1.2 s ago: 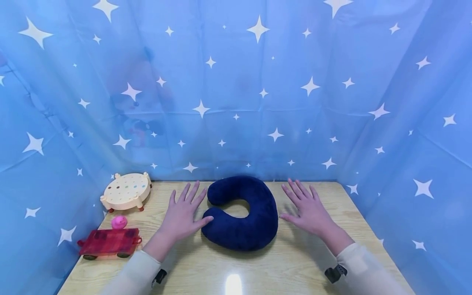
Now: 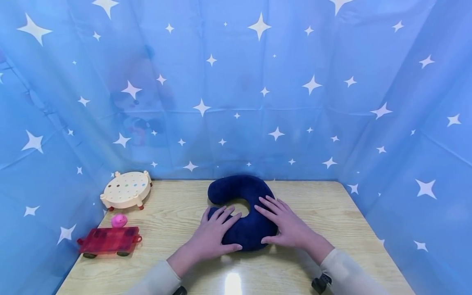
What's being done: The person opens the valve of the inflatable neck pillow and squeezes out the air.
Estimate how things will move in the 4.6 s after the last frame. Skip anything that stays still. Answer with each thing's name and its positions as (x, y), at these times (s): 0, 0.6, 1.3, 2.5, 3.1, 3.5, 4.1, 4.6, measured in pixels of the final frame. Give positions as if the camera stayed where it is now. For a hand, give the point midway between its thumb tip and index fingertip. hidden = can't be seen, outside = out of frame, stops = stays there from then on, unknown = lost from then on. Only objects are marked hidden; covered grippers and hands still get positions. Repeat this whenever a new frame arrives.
left hand: (248, 229) (242, 227) (239, 226) (242, 228) (246, 223) (253, 225) (253, 224) unknown
right hand: (264, 224) (264, 235) (255, 237) (270, 230) (263, 229) (261, 227) (270, 223) (293, 230)

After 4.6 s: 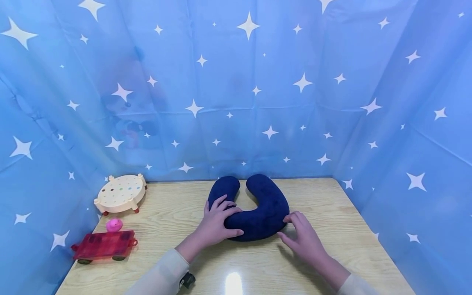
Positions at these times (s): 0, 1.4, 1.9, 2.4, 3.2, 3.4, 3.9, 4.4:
right hand: (288, 228) (296, 228) (297, 230) (294, 234) (288, 236) (286, 236) (280, 238) (275, 241)

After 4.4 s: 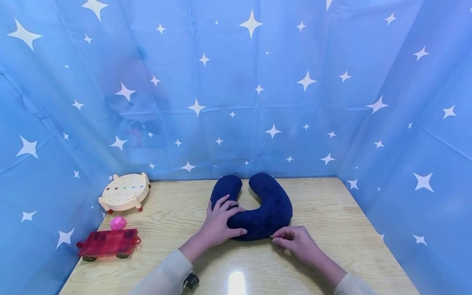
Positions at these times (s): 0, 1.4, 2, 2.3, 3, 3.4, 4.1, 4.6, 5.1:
right hand: (278, 241) (264, 245) (259, 246) (257, 246) (254, 246) (254, 246) (251, 246) (247, 246) (240, 245)

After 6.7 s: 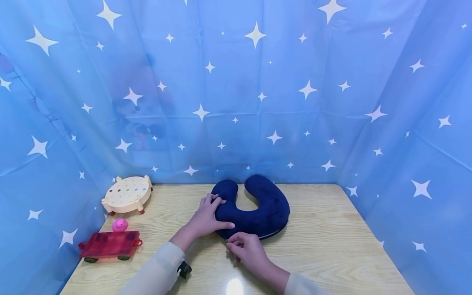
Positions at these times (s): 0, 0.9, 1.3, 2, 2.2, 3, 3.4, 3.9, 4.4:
left hand: (236, 213) (236, 213) (236, 213) (236, 213) (236, 213) (235, 212) (235, 211) (250, 229) (255, 230)
right hand: (233, 246) (227, 243) (224, 242) (223, 241) (224, 241) (259, 228) (263, 229) stops

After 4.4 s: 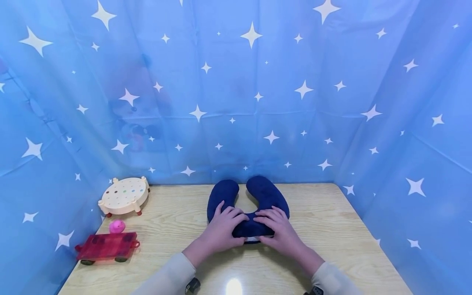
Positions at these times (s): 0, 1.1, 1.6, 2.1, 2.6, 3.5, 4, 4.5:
left hand: (253, 230) (252, 221) (252, 215) (253, 216) (256, 224) (256, 226) (256, 225) (254, 229)
right hand: (261, 228) (261, 221) (260, 215) (257, 209) (258, 210) (260, 223) (256, 225) (256, 228)

